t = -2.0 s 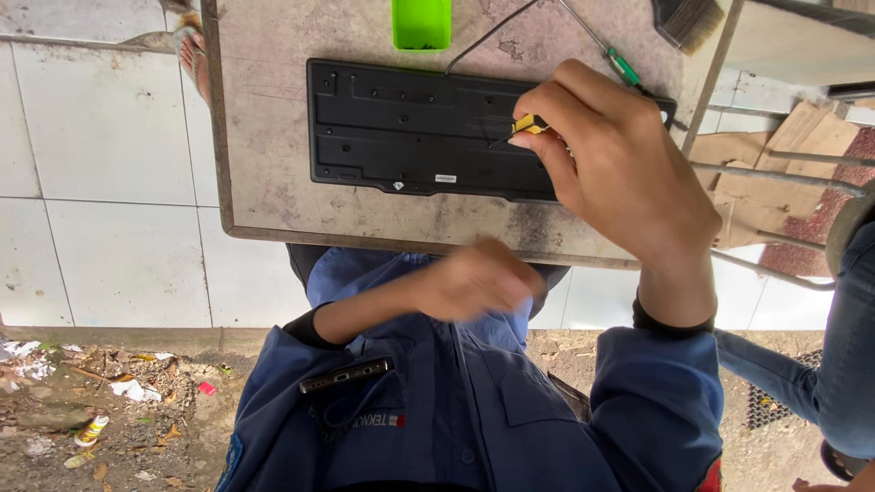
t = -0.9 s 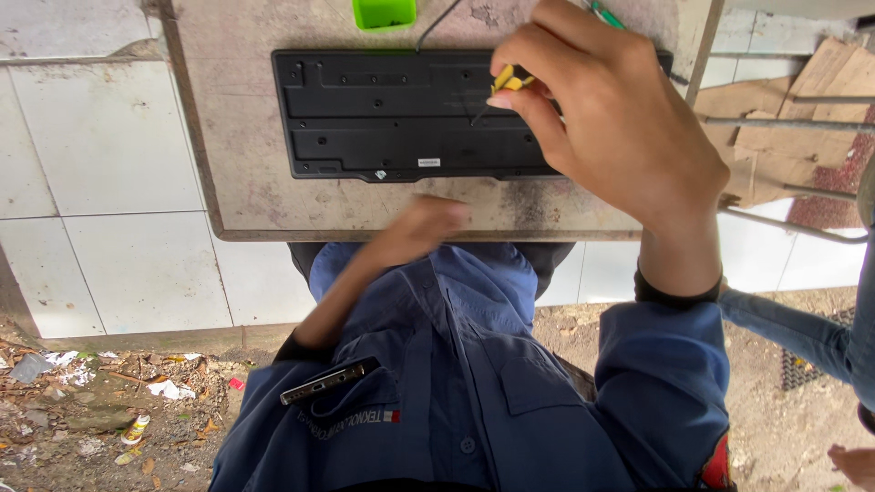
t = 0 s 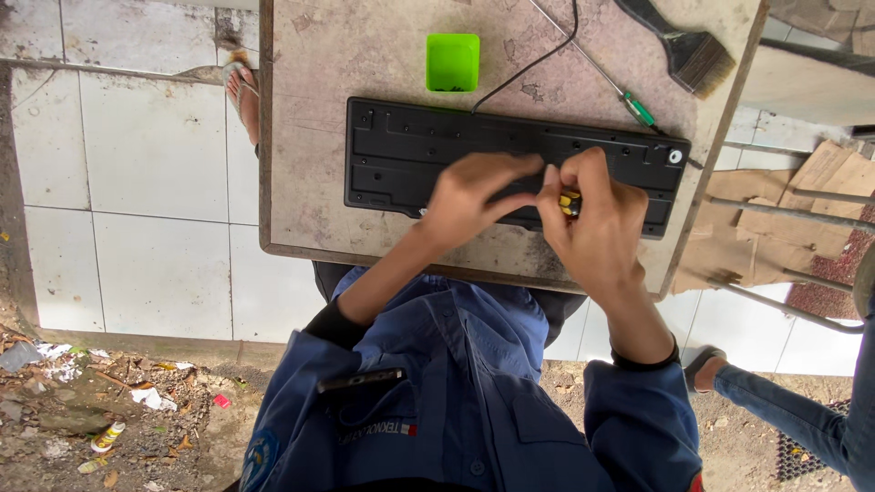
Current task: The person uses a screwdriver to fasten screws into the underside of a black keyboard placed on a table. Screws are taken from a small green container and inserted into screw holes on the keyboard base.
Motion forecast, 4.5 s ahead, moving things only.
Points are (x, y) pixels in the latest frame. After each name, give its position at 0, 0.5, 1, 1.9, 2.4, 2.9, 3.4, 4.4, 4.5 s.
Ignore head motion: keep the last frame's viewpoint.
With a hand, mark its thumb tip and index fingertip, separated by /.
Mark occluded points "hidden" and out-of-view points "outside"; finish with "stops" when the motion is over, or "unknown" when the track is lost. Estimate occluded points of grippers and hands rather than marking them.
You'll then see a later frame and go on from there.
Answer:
yellow and black screwdriver: (566, 204) (563, 202) (566, 182) (583, 188) (569, 197) (594, 190) (577, 192) (565, 181) (575, 178)
left hand: (541, 198)/(542, 165) (548, 202)/(557, 198) (581, 188)/(571, 172) (574, 191)/(566, 139) (561, 203)/(589, 156) (538, 192)/(556, 128) (520, 164)/(537, 131) (540, 178)/(542, 181) (529, 185)/(545, 188)
right hand: (556, 168)/(566, 191) (621, 197)/(612, 227) (589, 145)/(605, 192) (541, 159)/(600, 188) (542, 212)/(585, 163) (652, 204)/(590, 174) (620, 212)/(582, 179) (605, 164)/(547, 179) (623, 144)/(574, 151)

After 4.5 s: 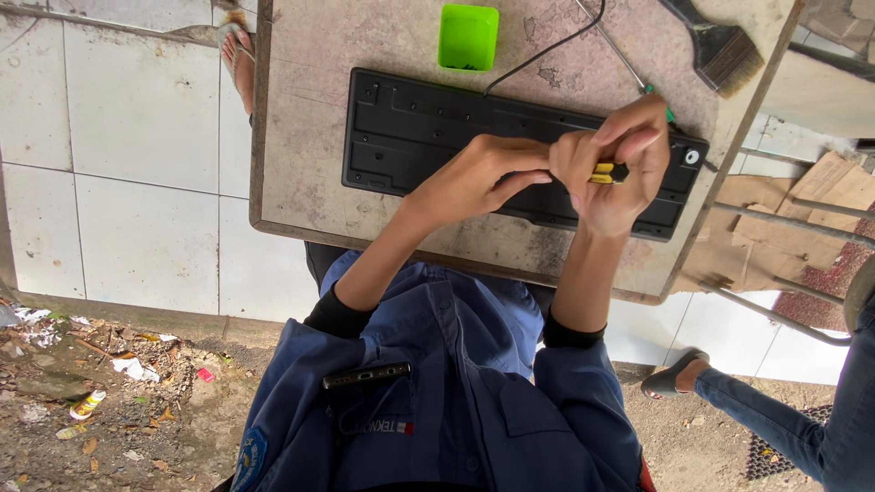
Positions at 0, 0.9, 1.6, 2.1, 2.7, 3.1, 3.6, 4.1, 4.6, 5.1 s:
yellow and black screwdriver: (600, 172) (601, 168) (594, 166) (603, 162) (612, 164) (618, 177) (627, 165) (597, 185) (612, 182) (606, 179)
left hand: (547, 177)/(565, 181) (561, 162)/(556, 166) (564, 157)/(546, 167) (562, 167)/(538, 167) (550, 171)/(570, 172) (561, 168)/(543, 171) (511, 242)/(511, 163) (504, 186)/(508, 163) (477, 154)/(478, 153) (146, 117)/(76, 117)
right hand: (660, 139)/(605, 143) (624, 180)/(582, 165) (595, 169)/(624, 148) (655, 174)/(629, 146) (666, 150)/(589, 169) (653, 178)/(623, 166) (687, 180)/(646, 145) (647, 201)/(609, 171) (671, 182)/(608, 177) (666, 174)/(623, 166)

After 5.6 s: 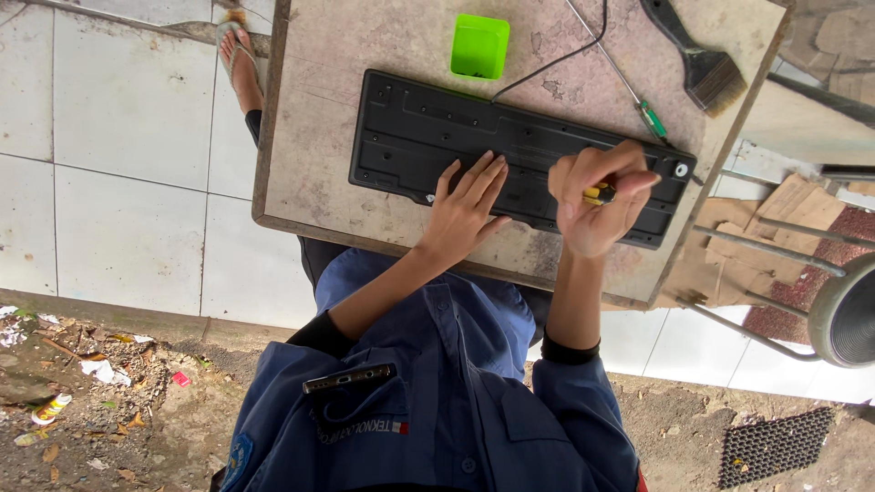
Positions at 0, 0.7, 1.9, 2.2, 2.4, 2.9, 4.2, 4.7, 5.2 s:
yellow and black screwdriver: (593, 193) (614, 167) (703, 237) (667, 256) (671, 254) (644, 222) (561, 149) (690, 169) (629, 175)
left hand: (511, 213)/(509, 169) (508, 181)/(504, 168) (518, 219)/(508, 172) (516, 217)/(507, 171) (518, 218)/(511, 171) (512, 217)/(519, 170) (511, 175)/(526, 115) stops
right hand: (651, 177)/(587, 183) (655, 180)/(628, 156) (763, 261)/(717, 235) (658, 254)/(670, 240) (646, 241)/(648, 237) (626, 222)/(615, 209) (528, 183)/(555, 144) (708, 186)/(685, 161) (634, 187)/(620, 166)

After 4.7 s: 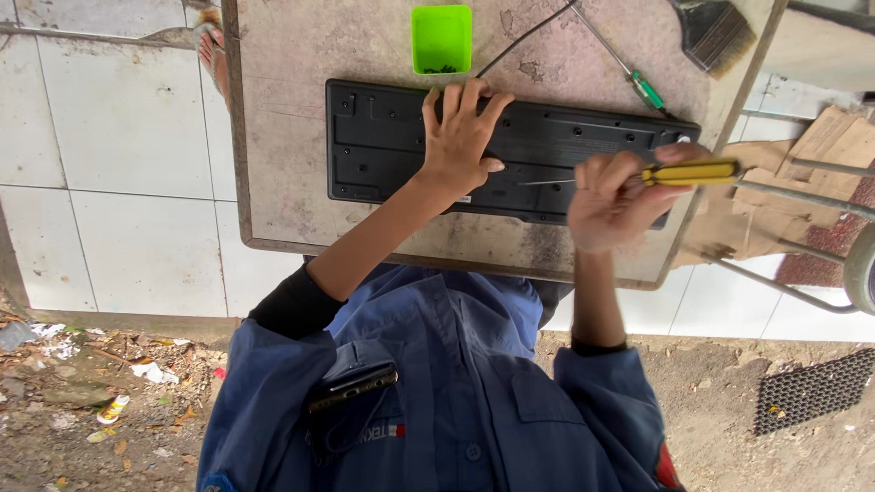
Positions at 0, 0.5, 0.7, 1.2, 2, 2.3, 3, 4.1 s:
yellow and black screwdriver: (663, 175) (599, 182) (601, 185) (600, 191) (585, 166) (602, 172) (597, 164) (572, 150)
left hand: (501, 163)/(506, 100) (499, 160)/(503, 100) (498, 160)/(504, 100) (498, 159)/(504, 100) (537, 163)/(523, 169) (540, 181)/(548, 160) (528, 168)/(532, 174) (524, 166)/(511, 172)
right hand: (683, 193)/(656, 165) (604, 197)/(590, 171) (605, 200)/(592, 175) (607, 203)/(589, 176) (593, 212)/(584, 160) (607, 182)/(581, 138) (598, 178)/(569, 138) (577, 150)/(567, 115)

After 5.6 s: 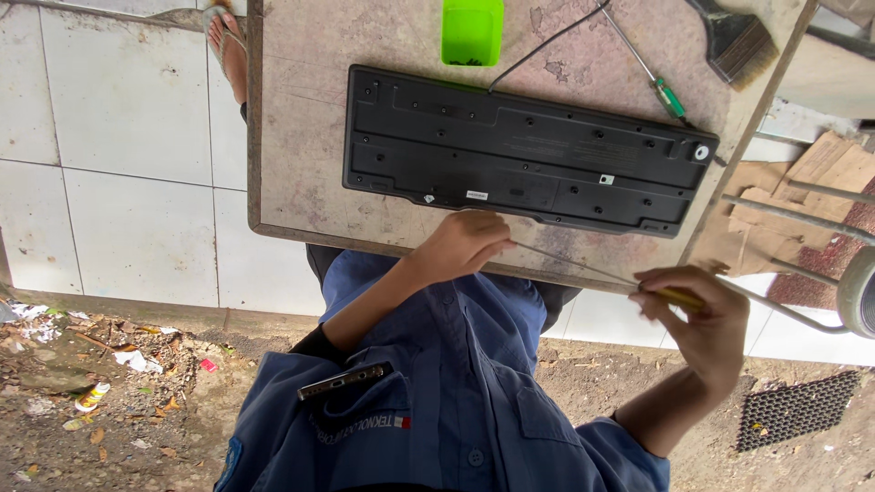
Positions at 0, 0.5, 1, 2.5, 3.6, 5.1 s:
yellow and black screwdriver: (656, 291) (698, 253) (646, 226) (609, 204) (580, 175) (597, 185)
left hand: (515, 246)/(497, 250) (527, 215)/(515, 161) (514, 210)/(516, 162) (538, 194)/(557, 166) (568, 171)/(526, 174) (559, 179)/(545, 176)
right hand: (642, 296)/(647, 282) (685, 254)/(718, 240) (636, 238)/(644, 216) (602, 202)/(619, 194) (553, 190)/(561, 149) (607, 206)/(584, 174)

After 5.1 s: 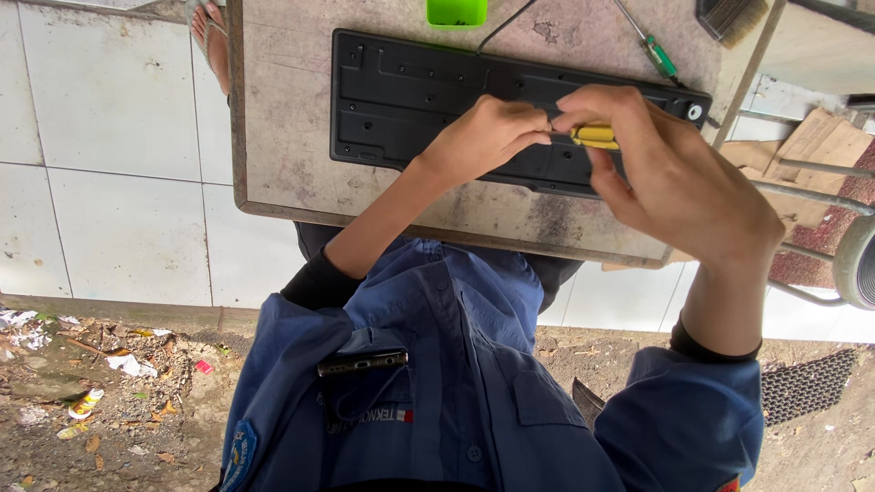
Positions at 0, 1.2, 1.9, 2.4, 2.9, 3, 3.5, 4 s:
yellow and black screwdriver: (587, 135) (586, 99) (585, 110) (590, 121) (598, 120) (615, 123) (596, 135) (648, 146)
small green container: (457, 11) (457, 11) (457, 11) (457, 11) (457, 11) (457, 11) (457, 11) outside
left hand: (548, 140)/(534, 137) (547, 128)/(526, 129) (542, 137)/(534, 127) (568, 141)/(555, 127) (570, 133)/(580, 122) (585, 156)/(585, 115) (588, 155)/(613, 115) (452, 32)/outside
right hand: (597, 148)/(572, 111) (578, 115)/(563, 66) (564, 118)/(580, 87) (553, 99)/(617, 121) (585, 115)/(616, 101) (584, 113)/(640, 125) (570, 154)/(615, 119) (632, 141)/(634, 127)

